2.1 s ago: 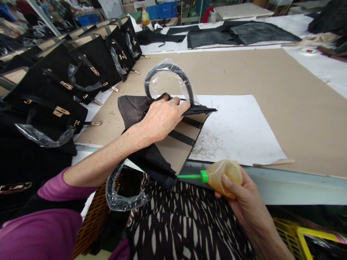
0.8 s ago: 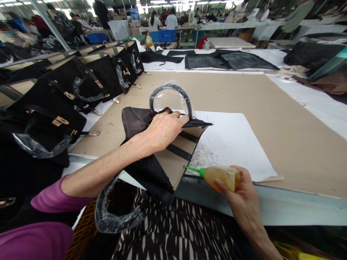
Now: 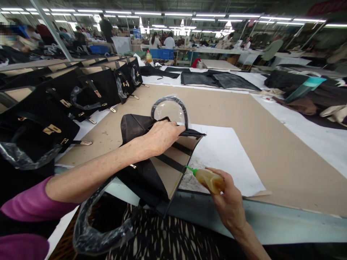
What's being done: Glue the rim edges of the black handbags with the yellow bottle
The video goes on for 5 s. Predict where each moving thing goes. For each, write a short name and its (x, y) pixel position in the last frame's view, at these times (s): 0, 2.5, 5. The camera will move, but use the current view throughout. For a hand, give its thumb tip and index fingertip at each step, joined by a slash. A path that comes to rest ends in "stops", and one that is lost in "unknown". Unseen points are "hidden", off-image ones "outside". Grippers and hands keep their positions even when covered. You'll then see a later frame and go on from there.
yellow glue bottle with green nozzle: (209, 181) (343, 197) hidden
black handbag with plastic-wrapped handles: (156, 160) (176, 157) hidden
left hand: (175, 133)/(178, 134) (196, 129)/(191, 130) unknown
right hand: (210, 182)/(210, 171) (343, 208)/(329, 187) unknown

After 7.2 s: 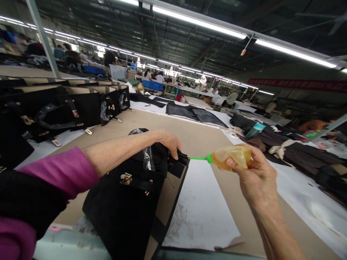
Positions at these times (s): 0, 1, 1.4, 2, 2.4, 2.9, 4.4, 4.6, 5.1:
yellow glue bottle with green nozzle: (230, 157) (224, 172) (231, 168) (226, 173) (226, 174) (221, 188) (210, 197) (209, 185) (210, 174)
black handbag with plastic-wrapped handles: (138, 199) (139, 198) (139, 198) (139, 198) (139, 199) (142, 194) (140, 166) stops
left hand: (176, 160)/(176, 161) (176, 160)/(177, 162) (176, 161)/(177, 162) (176, 161)/(177, 162) (177, 162)/(178, 164) (177, 163)/(178, 164) (168, 148)/(168, 147) (162, 156)/(164, 150) (163, 159)/(165, 154)
right hand: (225, 158)/(235, 148) (223, 172)/(229, 163) (227, 168)/(236, 160) (222, 174)/(231, 165) (223, 176)/(233, 166) (217, 191)/(226, 179) (209, 199)/(214, 187) (208, 189)/(217, 174) (208, 177)/(212, 169)

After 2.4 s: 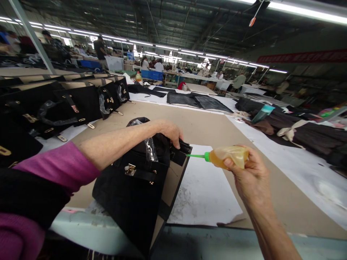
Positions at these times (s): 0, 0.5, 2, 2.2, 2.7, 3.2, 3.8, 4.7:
yellow glue bottle with green nozzle: (228, 157) (222, 171) (211, 180) (210, 169) (210, 159) (192, 168) (191, 176) (187, 186)
black handbag with plastic-wrapped handles: (142, 184) (144, 180) (139, 154) (136, 157) (138, 157) (139, 160) (129, 169) (117, 187)
left hand: (177, 149)/(179, 151) (177, 149)/(178, 151) (166, 135)/(167, 134) (161, 143)/(163, 138) (162, 146)/(164, 141) (161, 149)/(162, 144) (152, 164)/(152, 161) (143, 179)/(143, 176)
right hand: (224, 159)/(235, 149) (218, 174)/(227, 162) (210, 182)/(215, 170) (208, 172)/(218, 158) (209, 161)/(213, 153) (191, 169)/(194, 162) (187, 177)/(192, 170) (183, 188)/(189, 179)

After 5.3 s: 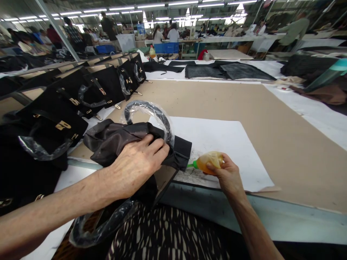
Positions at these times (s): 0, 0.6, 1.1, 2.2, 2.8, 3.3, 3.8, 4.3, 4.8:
yellow glue bottle with green nozzle: (209, 162) (207, 167) (203, 179) (205, 193) (205, 192) (203, 201) (211, 184) (206, 193) (208, 170)
black handbag with plastic-wrapped handles: (142, 160) (140, 165) (136, 166) (139, 166) (139, 164) (139, 163) (140, 157) (141, 156) (141, 154)
left hand: (153, 159)/(164, 152) (153, 161)/(163, 154) (153, 159)/(162, 154) (158, 161)/(163, 152) (158, 158)/(164, 150) (159, 156)/(164, 149) (161, 152)/(164, 144) (162, 149)/(165, 143) (163, 146)/(166, 140)
right hand: (207, 163)/(211, 155) (205, 168)/(210, 159) (201, 179)/(206, 168) (202, 192)/(207, 179) (201, 192)/(205, 182) (201, 200)/(203, 188) (210, 183)/(213, 178) (203, 191)/(204, 184) (205, 169)/(212, 166)

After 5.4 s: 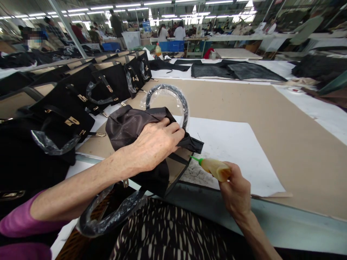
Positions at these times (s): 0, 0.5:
yellow glue bottle with green nozzle: (216, 169) (219, 180)
right hand: (220, 173)/(219, 165) (216, 184)/(222, 177)

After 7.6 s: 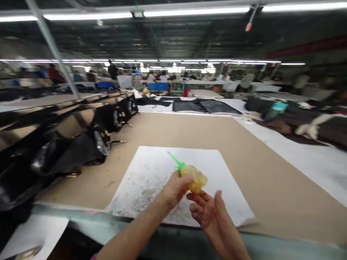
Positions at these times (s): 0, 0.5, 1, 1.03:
yellow glue bottle with green nozzle: (193, 178) (201, 179) (226, 184) (228, 185)
left hand: (198, 183)/(198, 175) (202, 173)/(201, 172) (236, 184)/(230, 184) (238, 185)/(232, 185)
right hand: (220, 193)/(195, 193) (225, 202)/(219, 198) (243, 207)/(243, 201) (244, 206)/(244, 200)

